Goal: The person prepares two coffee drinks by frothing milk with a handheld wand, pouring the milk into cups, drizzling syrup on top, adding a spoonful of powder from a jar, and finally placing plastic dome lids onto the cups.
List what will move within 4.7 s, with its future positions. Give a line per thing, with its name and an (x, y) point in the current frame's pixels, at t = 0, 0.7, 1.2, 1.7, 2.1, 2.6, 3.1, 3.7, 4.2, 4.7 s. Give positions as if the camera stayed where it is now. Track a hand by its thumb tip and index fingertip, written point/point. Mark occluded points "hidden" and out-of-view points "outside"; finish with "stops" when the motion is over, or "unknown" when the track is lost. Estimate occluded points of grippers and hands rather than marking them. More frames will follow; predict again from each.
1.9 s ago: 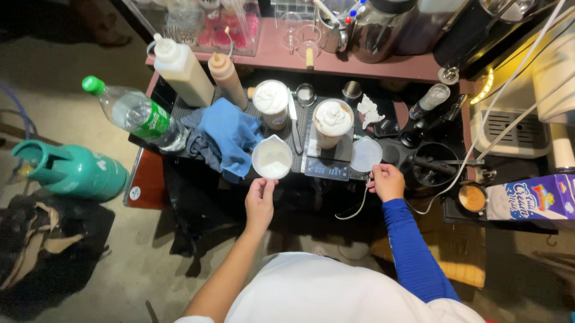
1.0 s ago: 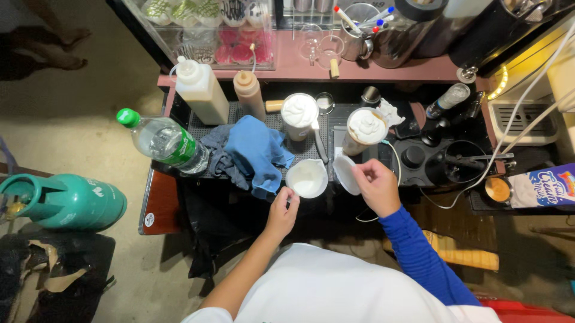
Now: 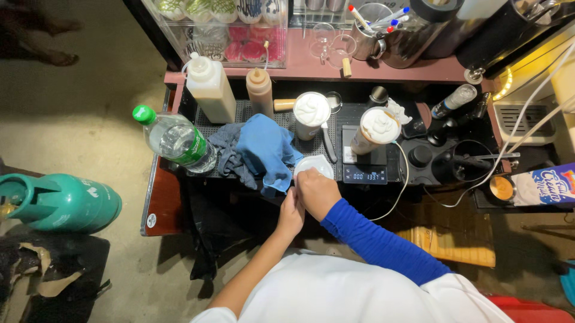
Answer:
translucent plastic measuring jug: (312, 174) (307, 175) (310, 173) (416, 148) outside outside outside outside outside (466, 124)
translucent round jug lid: (314, 168) (307, 168) (313, 167) (432, 141) outside outside outside outside outside (471, 116)
left hand: (301, 194)/(300, 186) (301, 187)/(304, 194) (300, 184)/(306, 192) (365, 144)/(369, 152) outside outside (546, 168)/(546, 165) (373, 188)/(378, 190) (418, 177)/(420, 181) (389, 189)/(392, 192)
right hand: (295, 180)/(304, 183) (307, 184)/(319, 154) (312, 185)/(319, 154) (449, 302)/(431, 279) (537, 319)/(526, 286) outside outside outside outside (454, 154)/(459, 155)

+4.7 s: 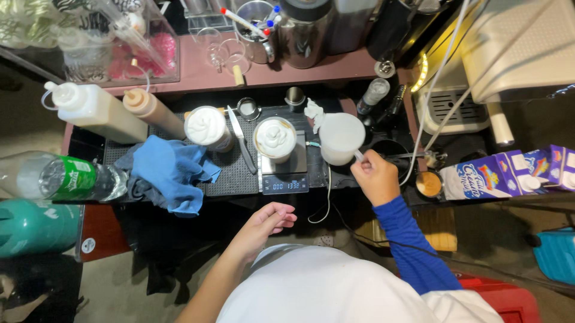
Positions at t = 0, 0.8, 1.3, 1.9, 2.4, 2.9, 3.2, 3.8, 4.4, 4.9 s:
translucent plastic measuring jug: (341, 140) (464, 168) (478, 245) (493, 283) (524, 248) (512, 196) (535, 183) (535, 183) (535, 183) hidden
translucent round jug lid: (342, 132) (485, 171) (491, 251) (503, 289) (534, 249) (517, 193) (539, 181) (539, 181) (539, 181) hidden
purple milk carton: (548, 170) (548, 170) (548, 170) (548, 170) (502, 174) outside (505, 50) (522, 48) (539, 20) (539, 20)
left hand: (284, 211)/(294, 211) (317, 207)/(321, 211) (366, 218)/(366, 223) (502, 192)/(526, 142) (507, 153)/(537, 155) outside (522, 96)/(562, 79) (519, 99)/(550, 80) (512, 140)/(547, 99) (175, 220)/(172, 216)
right hand: (357, 162)/(363, 163) (464, 208)/(464, 205) (447, 271)/(450, 272) (436, 298)/(437, 298) (463, 263)/(464, 266) (467, 211)/(472, 217) (486, 218)/(499, 220) outside (435, 312)/(427, 296) (226, 213)/(224, 205)

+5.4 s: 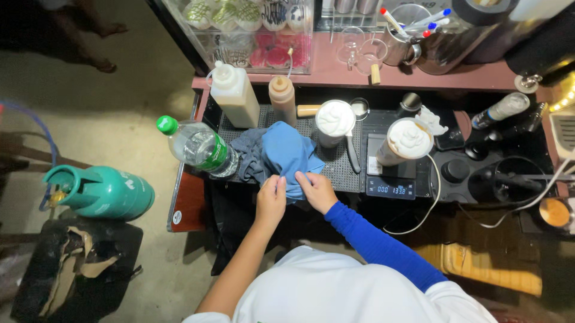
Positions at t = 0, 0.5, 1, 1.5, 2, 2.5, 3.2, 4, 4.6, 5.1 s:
caramel syrup squeeze bottle: (283, 100) (283, 100) (293, 104) (410, 96) (527, 71) (478, 78) (462, 84) (480, 78) (497, 72) (466, 88)
left hand: (284, 180)/(282, 183) (286, 119)/(260, 100) (298, 121)/(284, 84) (392, 152)/(423, 98) (413, 121)/(453, 88) (388, 110)/(410, 101) (385, 104)/(406, 96) (380, 102)/(399, 93) stops
right hand: (299, 177)/(305, 187) (306, 171)/(319, 159) (322, 111)/(319, 110) (454, 101)/(402, 90) (482, 94)/(500, 71) (431, 104)/(465, 81) (422, 106)/(453, 89) (436, 98)/(476, 78) (448, 92)/(487, 72) (426, 109)/(469, 83)

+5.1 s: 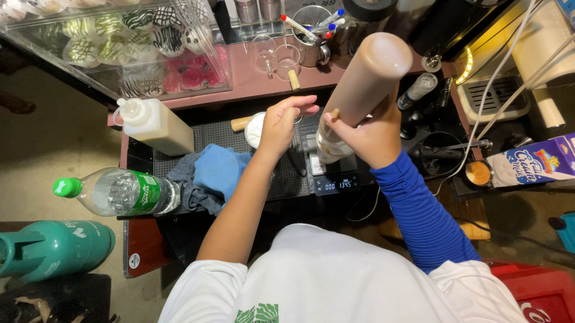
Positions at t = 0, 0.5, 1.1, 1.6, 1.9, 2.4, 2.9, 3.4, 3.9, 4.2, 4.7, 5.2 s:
caramel syrup squeeze bottle: (364, 85) (392, 69) (364, 93) (408, 68) (384, 88) (400, 80) (375, 104) (394, 94) (396, 99) (407, 92) (280, 66) (258, 78)
left hand: (296, 111)/(313, 97) (296, 111)/(313, 98) (298, 111)/(315, 99) (301, 113)/(318, 100) (302, 113)/(319, 101) (303, 114)/(320, 101) (304, 113)/(321, 102) (301, 115)/(318, 103) (289, 120)/(306, 107) (262, 131)/(279, 117) (219, 124)/(225, 111) (207, 130)/(215, 116)
right hand: (329, 115)/(359, 84) (351, 100)/(376, 78) (332, 121)/(372, 82) (364, 97)/(385, 82) (343, 119)/(383, 84) (360, 106)/(408, 75) (341, 132)/(383, 95) (356, 121)/(395, 89) (354, 128)/(391, 100) (364, 119)/(393, 98) (251, 100)/(279, 69) (237, 104)/(267, 63)

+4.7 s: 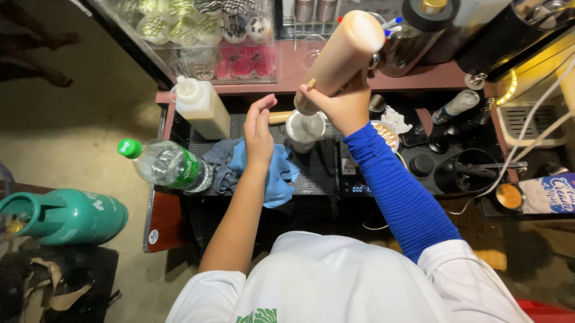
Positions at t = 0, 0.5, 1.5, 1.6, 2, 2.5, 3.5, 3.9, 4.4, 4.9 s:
caramel syrup squeeze bottle: (340, 61) (315, 70) (319, 65) (314, 71) (326, 65) (322, 70) (319, 78) (334, 70) (329, 76) (335, 74)
left hand: (265, 110)/(272, 98) (253, 114)/(261, 102) (255, 112)/(266, 101) (255, 112)/(266, 101) (256, 112)/(267, 101) (257, 112)/(270, 101) (259, 115)/(272, 104) stops
right hand: (306, 89)/(336, 64) (289, 92)/(326, 57) (294, 89)/(331, 49) (290, 97)/(325, 55) (299, 90)/(338, 51) (297, 96)/(332, 58) (296, 104)/(329, 65) (307, 95)/(341, 59) (304, 101)/(339, 62) (308, 98)/(345, 61)

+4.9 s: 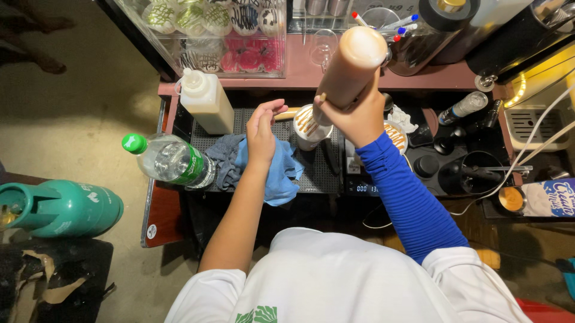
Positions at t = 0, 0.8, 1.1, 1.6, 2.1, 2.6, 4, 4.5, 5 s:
caramel syrup squeeze bottle: (348, 74) (346, 79) (348, 77) (353, 79) (340, 91) (356, 82) (269, 131) (213, 105) (200, 116)
left hand: (268, 111)/(282, 103) (271, 112)/(284, 103) (271, 112)/(285, 103) (273, 112)/(286, 104) (273, 112)/(286, 103) (270, 112)/(283, 102) (288, 147)/(260, 114) (242, 113)/(203, 94) (225, 116)/(186, 105)
right hand: (319, 98)/(358, 60) (319, 103)/(358, 64) (320, 101)/(359, 65) (323, 105)/(363, 67) (314, 119)/(351, 77) (321, 109)/(355, 77) (299, 120)/(270, 99) (253, 94)/(232, 35) (378, 35)/outside

